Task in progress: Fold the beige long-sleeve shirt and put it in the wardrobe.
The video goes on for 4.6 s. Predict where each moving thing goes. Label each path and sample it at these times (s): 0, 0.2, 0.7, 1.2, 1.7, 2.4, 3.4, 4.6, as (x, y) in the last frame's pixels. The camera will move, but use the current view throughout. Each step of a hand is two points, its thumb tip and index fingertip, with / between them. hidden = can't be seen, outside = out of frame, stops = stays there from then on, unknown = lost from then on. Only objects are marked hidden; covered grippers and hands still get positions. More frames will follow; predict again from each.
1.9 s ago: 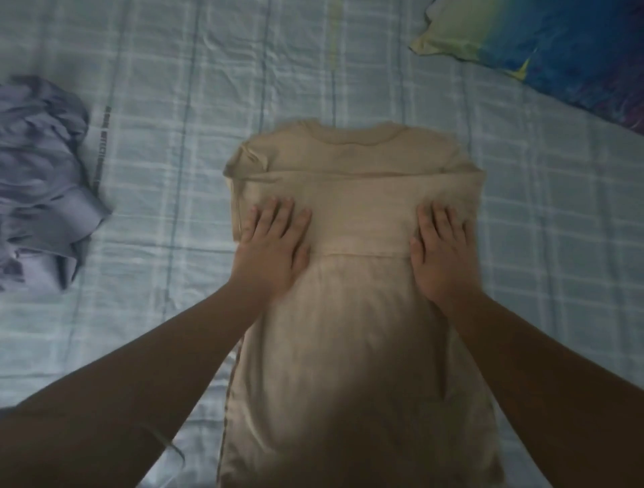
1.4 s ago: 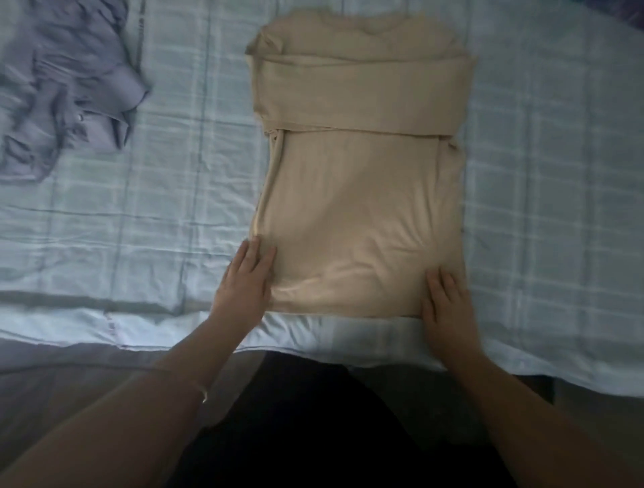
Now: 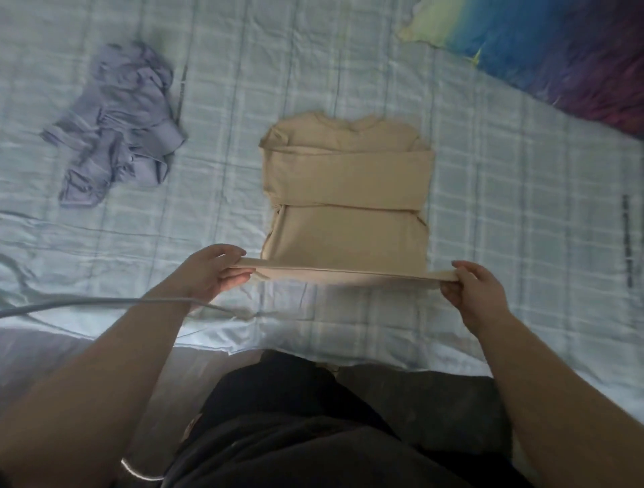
beige long-sleeve shirt: (347, 206) (346, 192) (347, 176) (350, 172) (348, 166) (350, 168) (350, 151) (293, 155)
left hand: (239, 254)/(244, 255) (242, 198)/(248, 202) (259, 109)/(265, 112) (279, 121)/(261, 105) (308, 196)/(307, 174) (353, 175)/(357, 165) (424, 136)/(424, 130) (258, 155)/(258, 131)
right hand: (459, 270)/(452, 264) (457, 211)/(450, 207) (431, 123)/(432, 122) (420, 118)/(428, 113) (392, 191)/(399, 172) (425, 193)/(429, 186) (407, 211)/(412, 193) (303, 193)/(303, 182)

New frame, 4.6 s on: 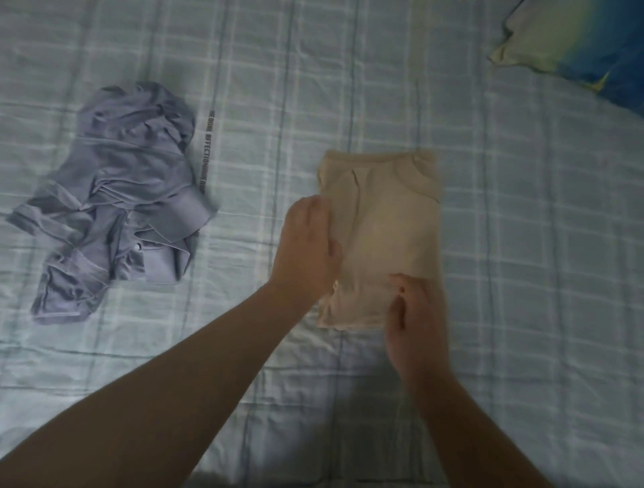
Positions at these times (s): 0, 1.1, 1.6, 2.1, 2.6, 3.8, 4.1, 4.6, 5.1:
beige long-sleeve shirt: (380, 239) (384, 234) (394, 293) (399, 346) (397, 311) (433, 315) (181, 415) hidden hidden
left hand: (327, 240)/(326, 204) (369, 327)/(368, 269) (345, 378)/(367, 323) (357, 392)/(363, 396) (366, 299)/(337, 301) (346, 300)/(354, 329) unknown
right hand: (400, 298)/(394, 277) (414, 332)/(403, 274) (452, 384)/(427, 331) (464, 387)/(459, 387) (455, 265)/(454, 281) (570, 271)/(559, 310) unknown

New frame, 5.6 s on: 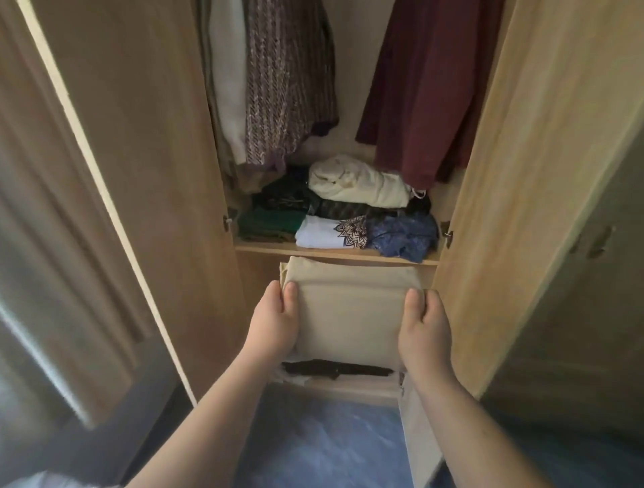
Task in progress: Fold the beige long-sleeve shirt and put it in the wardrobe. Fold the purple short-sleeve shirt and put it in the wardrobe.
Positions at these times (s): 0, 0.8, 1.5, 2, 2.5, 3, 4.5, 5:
beige long-sleeve shirt: (351, 314) (336, 230) (337, 236) (346, 233) (346, 233) (346, 233) hidden hidden
left hand: (289, 283)/(285, 307) (307, 206)/(306, 216) (315, 208)/(305, 208) (330, 217)/(327, 213) (338, 209)/(336, 200) (455, 351)/(473, 331) unknown
right hand: (415, 288)/(407, 305) (361, 209)/(361, 218) (355, 209)/(364, 221) (337, 218)/(342, 215) (356, 208)/(362, 199) (482, 381)/(518, 375) unknown

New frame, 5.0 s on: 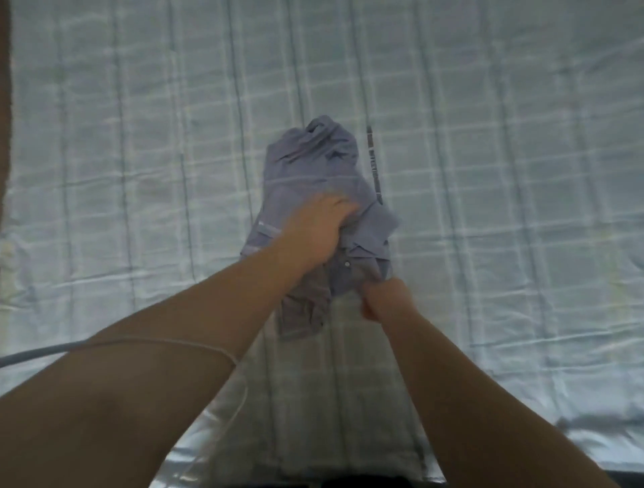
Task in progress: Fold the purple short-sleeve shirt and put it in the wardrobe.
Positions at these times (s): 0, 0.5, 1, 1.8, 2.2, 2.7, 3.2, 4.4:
purple short-sleeve polo shirt: (317, 221) (321, 222) (302, 300) hidden hidden hidden hidden hidden
left hand: (334, 225)/(351, 204) (355, 210)/(357, 207) (265, 231)/(271, 227) unknown
right hand: (364, 288)/(365, 297) (363, 263)/(370, 261) (393, 316)/(406, 312) unknown

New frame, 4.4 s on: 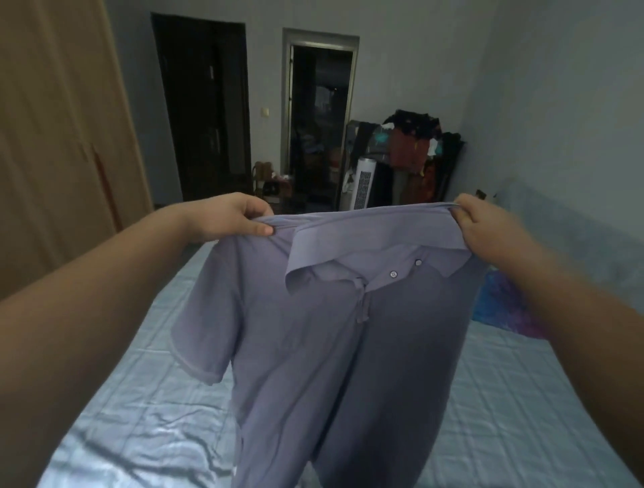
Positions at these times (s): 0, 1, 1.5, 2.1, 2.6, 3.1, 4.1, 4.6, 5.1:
purple short-sleeve polo shirt: (342, 352) (357, 439) (367, 368) (337, 380) (331, 366) (330, 351) (321, 357) (307, 349) (314, 355)
left hand: (276, 230)/(274, 235) (278, 267)/(271, 281) (307, 280)/(303, 287) (300, 314)/(297, 319) (300, 312)/(294, 311) (318, 306)/(321, 302) (261, 331)/(261, 325) (245, 320)/(245, 320) (251, 326)/(246, 332)
right hand: (450, 207)/(457, 222) (473, 285)/(478, 291) (428, 290)/(434, 300) (372, 318)/(378, 325) (367, 318)/(373, 321) (359, 311)/(357, 305) (299, 330)/(300, 321) (274, 330)/(277, 322) (269, 333)/(275, 321)

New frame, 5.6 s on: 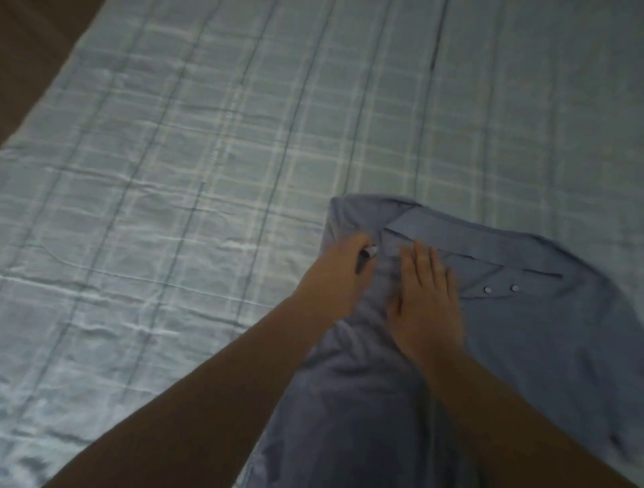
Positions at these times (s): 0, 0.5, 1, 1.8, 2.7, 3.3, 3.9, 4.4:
purple short-sleeve polo shirt: (443, 382) (443, 397) (443, 397) (435, 402) (475, 419) (452, 427) (449, 438) (444, 460)
left hand: (376, 259)/(372, 257) (345, 335)/(343, 292) (368, 358)/(361, 314) outside outside (536, 423)/(529, 395) (452, 433)/(459, 410) outside
right hand: (399, 290)/(410, 250) (382, 303)/(384, 270) (400, 311)/(406, 278) outside outside (542, 327)/(534, 312) (537, 392)/(539, 359) outside

